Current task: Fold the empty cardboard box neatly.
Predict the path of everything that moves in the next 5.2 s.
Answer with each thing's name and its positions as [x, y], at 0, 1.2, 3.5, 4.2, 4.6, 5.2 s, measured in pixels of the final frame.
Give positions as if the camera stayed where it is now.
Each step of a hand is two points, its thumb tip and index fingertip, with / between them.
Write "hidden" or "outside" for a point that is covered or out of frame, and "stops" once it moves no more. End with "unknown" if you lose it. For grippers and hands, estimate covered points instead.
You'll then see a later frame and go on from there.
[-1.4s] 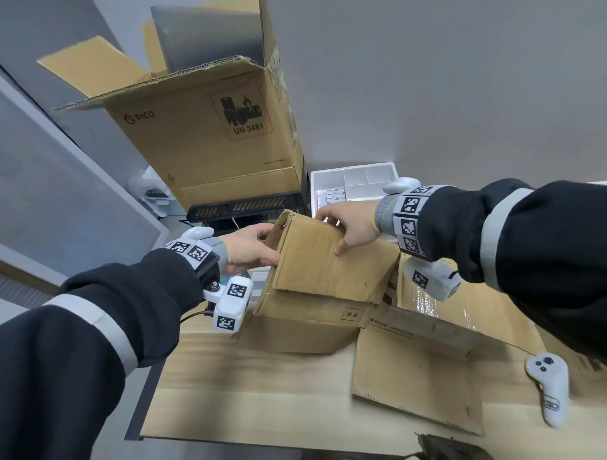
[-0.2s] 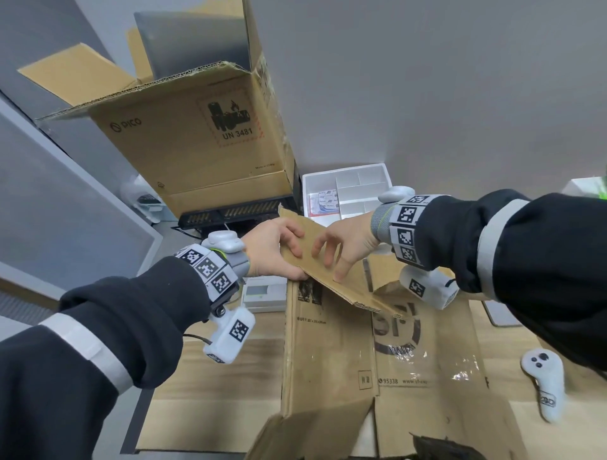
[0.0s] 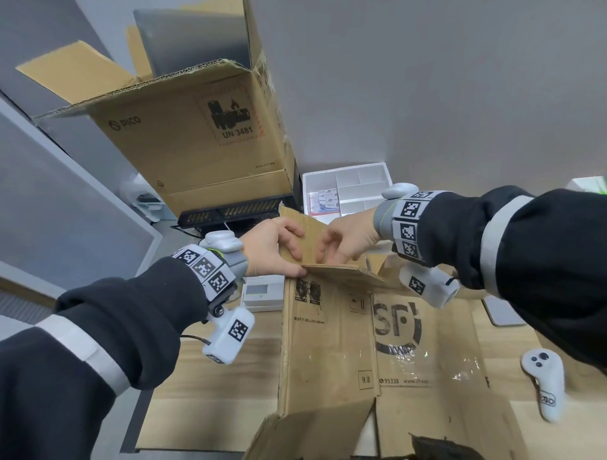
brown SF cardboard box: [365, 337] [347, 318] [349, 370] [339, 375] stops
left hand: [306, 272]/[300, 262] [285, 314]/[281, 303] unknown
right hand: [330, 269]/[320, 260] [320, 226]/[326, 210] [384, 356]/[392, 347] [369, 396]/[363, 371] [367, 393]/[366, 375] [367, 362]/[373, 366]

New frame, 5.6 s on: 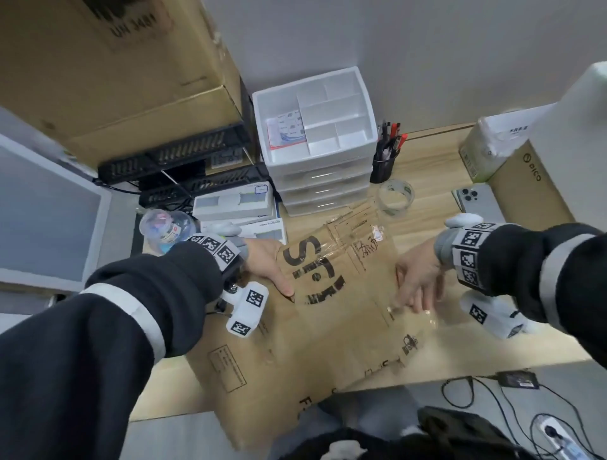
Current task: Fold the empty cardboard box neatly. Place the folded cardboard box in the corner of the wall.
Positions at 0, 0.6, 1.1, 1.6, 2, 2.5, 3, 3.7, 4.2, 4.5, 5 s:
brown SF cardboard box: [308, 322] [283, 291] [246, 300] [131, 331] [33, 389] outside outside hidden hidden outside outside
left hand: [291, 301]/[294, 282] [234, 276]/[247, 255] [209, 310]/[213, 290] [99, 416]/[107, 383] outside/[1, 430] outside outside unknown
right hand: [392, 311]/[412, 310] [383, 253]/[380, 247] [311, 195]/[308, 182] [149, 216]/[144, 207] [9, 286]/[6, 268] outside outside unknown

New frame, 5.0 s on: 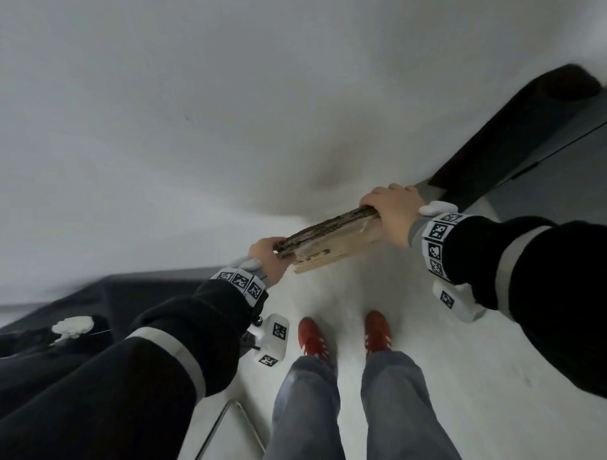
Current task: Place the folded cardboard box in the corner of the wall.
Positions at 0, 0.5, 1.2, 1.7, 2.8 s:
brown SF cardboard box: [332, 239] [390, 209] [346, 225] [317, 232] [316, 238]
left hand: [294, 255]/[297, 249] [343, 210]/[344, 204] [317, 236]/[314, 234] [289, 250]/[289, 252] [302, 278]/[300, 271]
right hand: [370, 223]/[359, 209] [446, 196]/[438, 190] [377, 206]/[366, 204] [339, 219]/[339, 205] [345, 261]/[348, 227]

